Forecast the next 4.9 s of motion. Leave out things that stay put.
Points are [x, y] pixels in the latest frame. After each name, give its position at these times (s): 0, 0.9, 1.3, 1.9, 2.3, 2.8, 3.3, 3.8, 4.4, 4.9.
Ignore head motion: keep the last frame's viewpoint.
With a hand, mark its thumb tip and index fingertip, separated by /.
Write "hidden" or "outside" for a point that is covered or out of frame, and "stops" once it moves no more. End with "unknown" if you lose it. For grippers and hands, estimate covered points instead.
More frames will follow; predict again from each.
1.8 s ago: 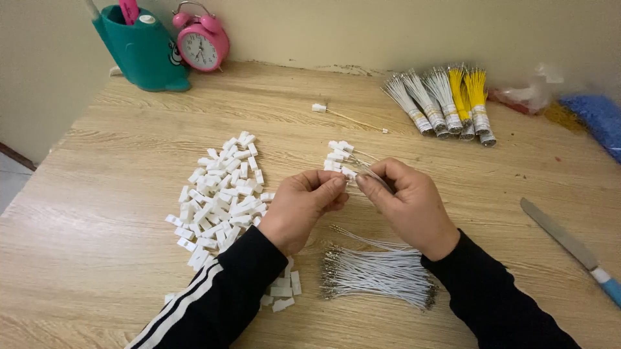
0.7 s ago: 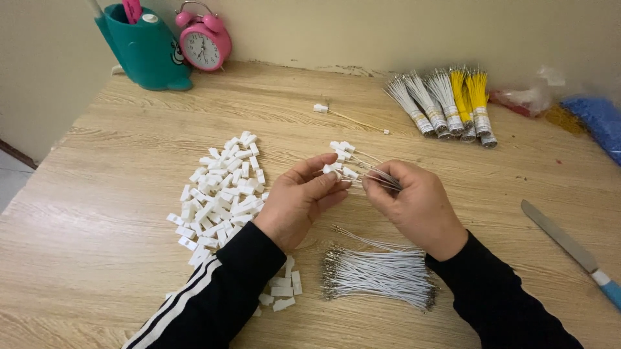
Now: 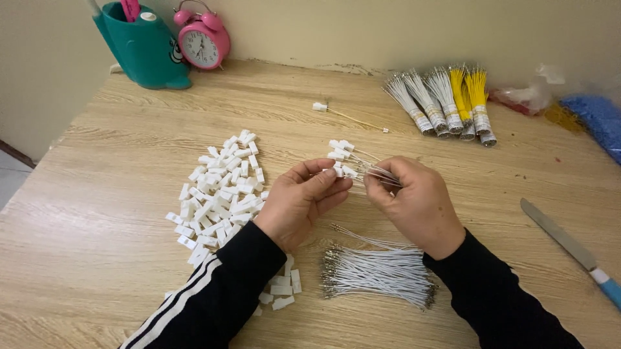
small bunch of white wires: [381, 174] [373, 182] [376, 177] [384, 159] [379, 172] [380, 175] [381, 180] [378, 179] [378, 182] [371, 186]
white plastic connector: [338, 170] [347, 184] [338, 192] [338, 192] [338, 192] hidden hidden hidden hidden hidden
white plastic connector: hidden hidden hidden hidden hidden hidden [337, 168] [337, 172] [341, 179] [345, 182]
left hand: [334, 170]/[333, 164] [347, 185]/[342, 178] [293, 169]/[295, 151] [270, 178]/[271, 166] [336, 181]/[337, 165] [343, 177]/[343, 173] [331, 170]/[333, 164] [329, 166]/[331, 165] [336, 170]/[334, 171] [342, 175]/[338, 176]
right hand: [367, 180]/[370, 176] [360, 191]/[361, 186] [371, 184]/[366, 181] [383, 163]/[372, 164] [367, 177]/[366, 184] [364, 181]/[363, 179] [368, 185]/[364, 187] [370, 187]/[366, 188] [368, 190]/[365, 189] [363, 193]/[358, 192]

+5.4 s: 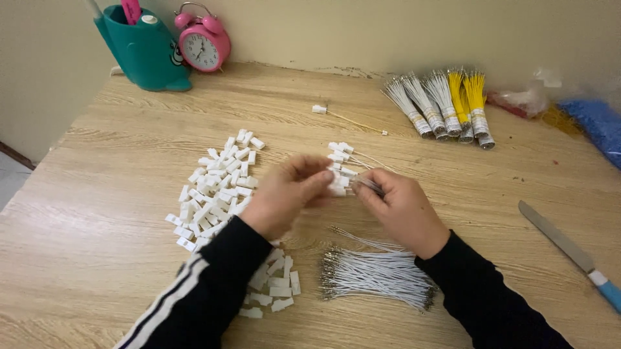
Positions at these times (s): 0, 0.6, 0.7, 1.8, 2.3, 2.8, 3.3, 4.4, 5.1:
small bunch of white wires: [371, 184] [379, 169] [378, 164] [383, 177] [382, 178] [379, 181] [373, 184] [370, 187] [366, 182]
white plastic connector: hidden hidden hidden [332, 178] [333, 180] [334, 182] [337, 186] [338, 187] [343, 184]
left hand: [334, 175]/[329, 165] [270, 195]/[273, 190] [269, 194]/[272, 190] [335, 188]/[336, 171] [337, 192]/[337, 174] [339, 193]/[340, 175] [346, 196]/[344, 177] [348, 198]/[346, 181] [270, 195]/[271, 182]
right hand: [362, 192]/[356, 191] [372, 172]/[367, 174] [375, 166]/[367, 170] [369, 184]/[366, 183] [366, 188]/[365, 186] [363, 192]/[363, 188] [360, 193]/[359, 190] [354, 197]/[352, 193] [368, 189]/[362, 184]

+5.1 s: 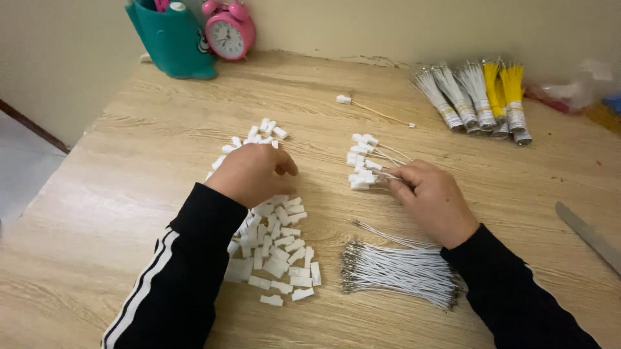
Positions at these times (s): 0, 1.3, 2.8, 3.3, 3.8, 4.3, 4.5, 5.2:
small bunch of white wires: [390, 175] [480, 193] [403, 182] [417, 182] [421, 180] [426, 179] [424, 182] [414, 184]
left hand: [292, 185]/[292, 172] [358, 201]/[353, 201] [373, 188]/[376, 179] [371, 190]/[376, 160] [369, 187]/[376, 172] [364, 181]/[374, 170] stops
right hand: [393, 183]/[386, 178] [458, 189]/[467, 199] [393, 180]/[384, 185] [397, 183]/[395, 179] [405, 186]/[400, 182] [409, 183]/[404, 178] [407, 184]/[403, 180] [396, 189]/[393, 184]

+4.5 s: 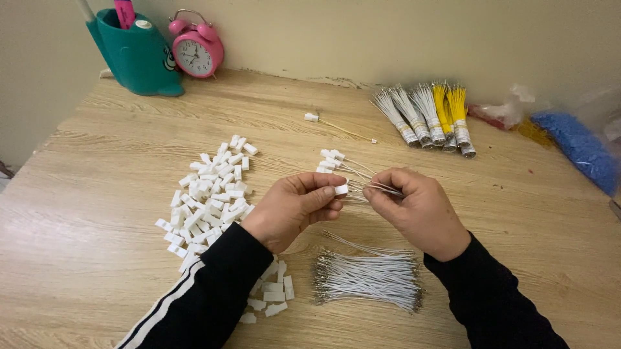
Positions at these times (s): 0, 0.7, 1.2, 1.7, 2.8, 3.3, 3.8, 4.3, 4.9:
small bunch of white wires: [385, 189] [377, 191] [372, 192] [395, 165] hidden hidden hidden [413, 163] [404, 173]
white plastic connector: [341, 189] [343, 192] [344, 191] [330, 213] stops
left hand: [333, 191]/[342, 182] [335, 190]/[342, 184] [336, 188]/[341, 184] [320, 195]/[326, 183] [475, 253]/[470, 248] [328, 166]/[329, 160] [275, 137]/[284, 134] [288, 137]/[288, 130] [348, 171]/[350, 156]
right hand: [370, 192]/[367, 188] [361, 197]/[359, 192] [357, 194]/[352, 193] [386, 164]/[376, 162] unknown

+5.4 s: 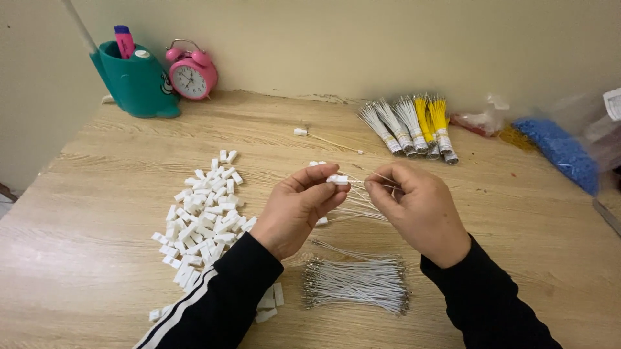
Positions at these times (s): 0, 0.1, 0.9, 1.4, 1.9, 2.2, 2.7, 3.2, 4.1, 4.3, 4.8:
small bunch of white wires: [385, 181] [385, 182] [376, 188] [373, 189] [367, 191] [365, 190] [358, 182] [361, 176] [375, 191] stops
white plastic connector: [338, 179] [338, 180] [342, 186] [344, 187] [345, 191] [344, 193] [336, 183] [333, 185] hidden hidden hidden
left hand: [334, 186]/[336, 169] [333, 188]/[336, 171] [337, 185]/[337, 177] [339, 188]/[336, 179] [341, 192]/[337, 184] [337, 193]/[337, 181] [237, 151]/[232, 147] [258, 142]/[258, 139] [323, 179]/[328, 171] [322, 175]/[330, 174] [324, 171]/[332, 184]
right hand: [368, 186]/[368, 183] [367, 187]/[368, 182] [364, 193]/[361, 190] [364, 191]/[357, 189] [357, 197]/[352, 195] [361, 193]/[355, 193] [361, 187]/[354, 184] [361, 175]/[351, 174] [362, 191]/[360, 187] [362, 189]/[360, 186] [359, 190]/[356, 190]

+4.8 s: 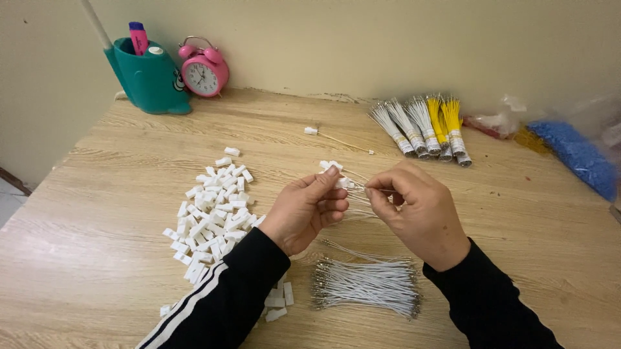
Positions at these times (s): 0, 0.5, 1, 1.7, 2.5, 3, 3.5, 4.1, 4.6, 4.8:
small bunch of white wires: [383, 190] [382, 191] [373, 194] [368, 200] [369, 192] hidden hidden hidden hidden hidden
few white wires with metal tips: [359, 254] [359, 254] [359, 254] [359, 254] [359, 254] [354, 251] [352, 229] [360, 203] [360, 202] [364, 199]
white plastic connector: [344, 182] [343, 186] [346, 190] [346, 196] [340, 187] [339, 189] [339, 189] hidden hidden hidden
white plastic connector: hidden hidden hidden hidden hidden hidden [307, 181] [332, 201] hidden hidden
left hand: [335, 169]/[342, 182] [338, 169]/[341, 188] [343, 172]/[342, 190] [348, 178]/[342, 195] [237, 156]/[243, 148] [240, 148]/[240, 145] [303, 168]/[315, 166] [343, 205]/[342, 200] [348, 205]/[344, 203] [339, 196]/[340, 195]
right hand: [370, 188]/[367, 189] [368, 191]/[366, 190] [361, 194]/[358, 195] [360, 199]/[355, 200] [359, 194]/[355, 190] [347, 249]/[353, 241] [351, 236]/[356, 231] [359, 207]/[362, 206] [346, 207]/[344, 208] [353, 204]/[351, 206]

